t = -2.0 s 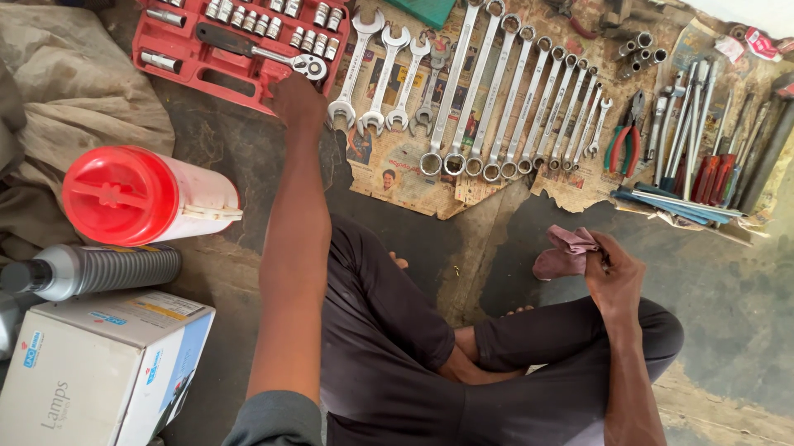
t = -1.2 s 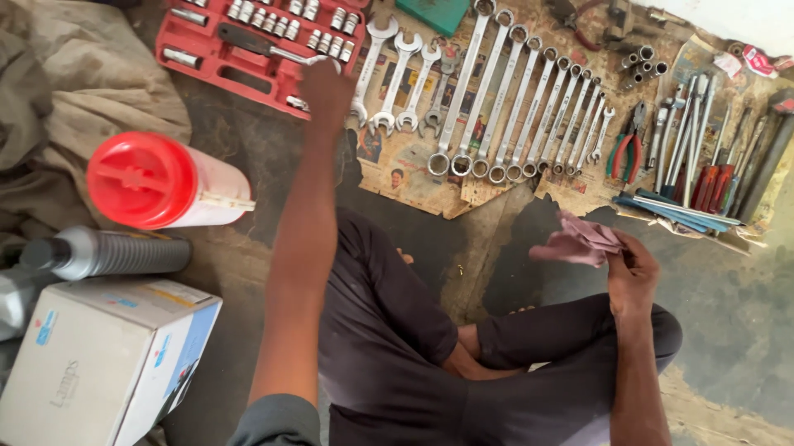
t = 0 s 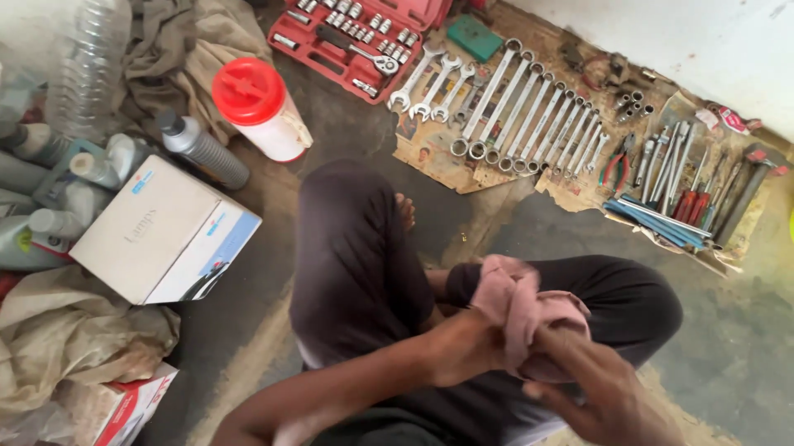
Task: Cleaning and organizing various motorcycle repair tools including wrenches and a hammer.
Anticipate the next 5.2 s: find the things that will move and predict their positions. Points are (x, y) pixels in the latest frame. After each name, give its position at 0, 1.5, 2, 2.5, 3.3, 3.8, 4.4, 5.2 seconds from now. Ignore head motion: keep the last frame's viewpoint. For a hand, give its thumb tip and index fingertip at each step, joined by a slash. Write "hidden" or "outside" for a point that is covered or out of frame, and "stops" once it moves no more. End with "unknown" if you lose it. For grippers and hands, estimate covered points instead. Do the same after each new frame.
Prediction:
pink cleaning rag: (524, 312) (276, 18) (363, 89) (446, 63) (366, 75) (352, 74) (368, 77) (334, 55)
left hand: (505, 293)/(557, 317) (293, 33)/(289, 15) (357, 79)/(358, 70) (436, 61)/(440, 65) (369, 96)/(366, 94) (388, 87)/(365, 83) (392, 88)/(378, 84) (395, 90)/(391, 92)

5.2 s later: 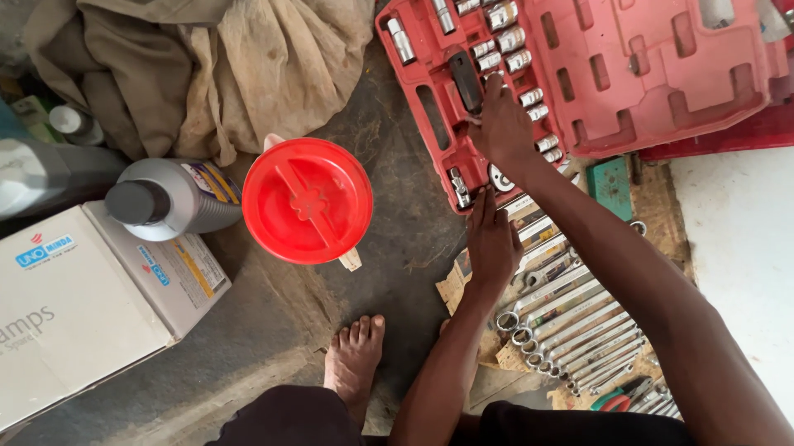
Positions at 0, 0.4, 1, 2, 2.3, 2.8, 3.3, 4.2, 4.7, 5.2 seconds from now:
pink cleaning rag: (489, 99) (491, 103) (495, 154) (481, 129) (493, 76) (482, 140) (500, 161) (441, 154) (404, 15) (425, 135)
left hand: (511, 222)/(503, 215) (510, 221)/(502, 216) (508, 221)/(500, 201) (509, 222)/(502, 201) (508, 223)/(500, 204) (511, 223)/(499, 195) (495, 235)/(495, 215) (481, 230)/(475, 202) (481, 232)/(484, 206) (480, 234)/(483, 206)
right hand: (474, 125)/(489, 92) (478, 121)/(494, 101) (494, 156)/(490, 150) (480, 144)/(478, 128) (501, 85)/(504, 72) (481, 147)/(477, 140) (495, 171)/(513, 172) (441, 167)/(434, 151) (404, 29)/(402, 15) (439, 145)/(431, 145)

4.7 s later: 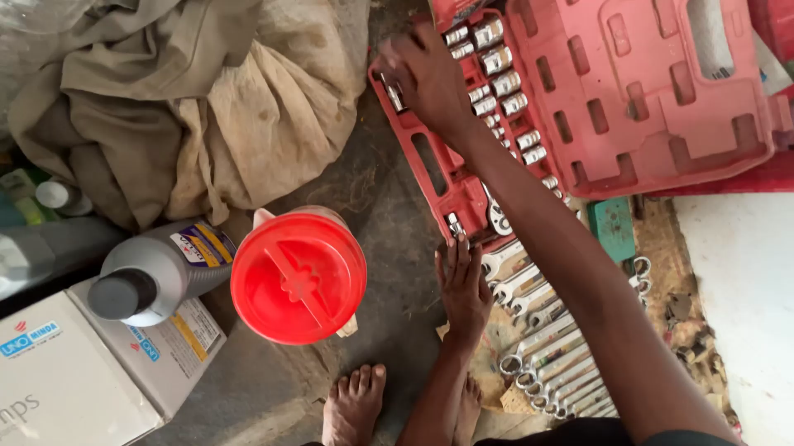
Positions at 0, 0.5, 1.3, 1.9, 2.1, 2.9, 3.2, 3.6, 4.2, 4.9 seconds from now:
pink cleaning rag: (392, 62) (417, 177) (404, 53) (431, 117) (465, 121) (465, 29) (463, 31) (434, 61) (469, 33) (486, 35)
right hand: (393, 75)/(390, 62) (431, 186)/(424, 187) (424, 85)/(402, 50) (432, 129)/(434, 126) (469, 127)/(458, 119) (452, 53)/(452, 32) (460, 77)/(449, 43) (439, 120)/(421, 84) (482, 73)/(460, 45) (483, 75)/(485, 30)

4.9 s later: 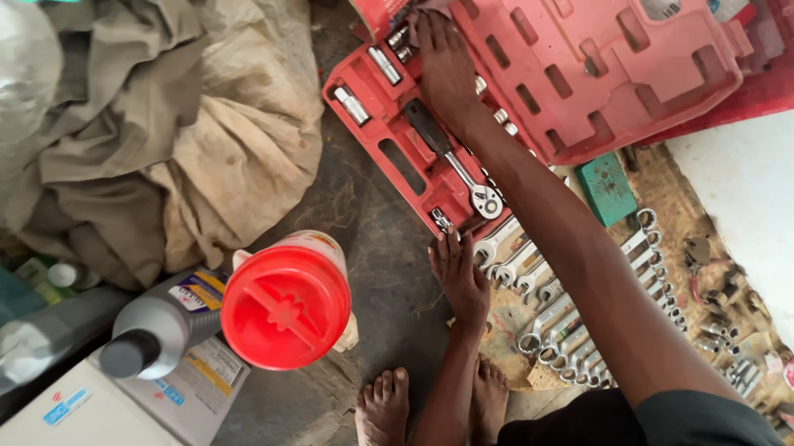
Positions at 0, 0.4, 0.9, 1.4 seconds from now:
pink cleaning rag: (424, 20) (447, 44) (466, 98) (410, 26)
right hand: (432, 60)/(421, 15) (450, 82)/(443, 45) (474, 132)/(463, 108) (412, 40)/(413, 24)

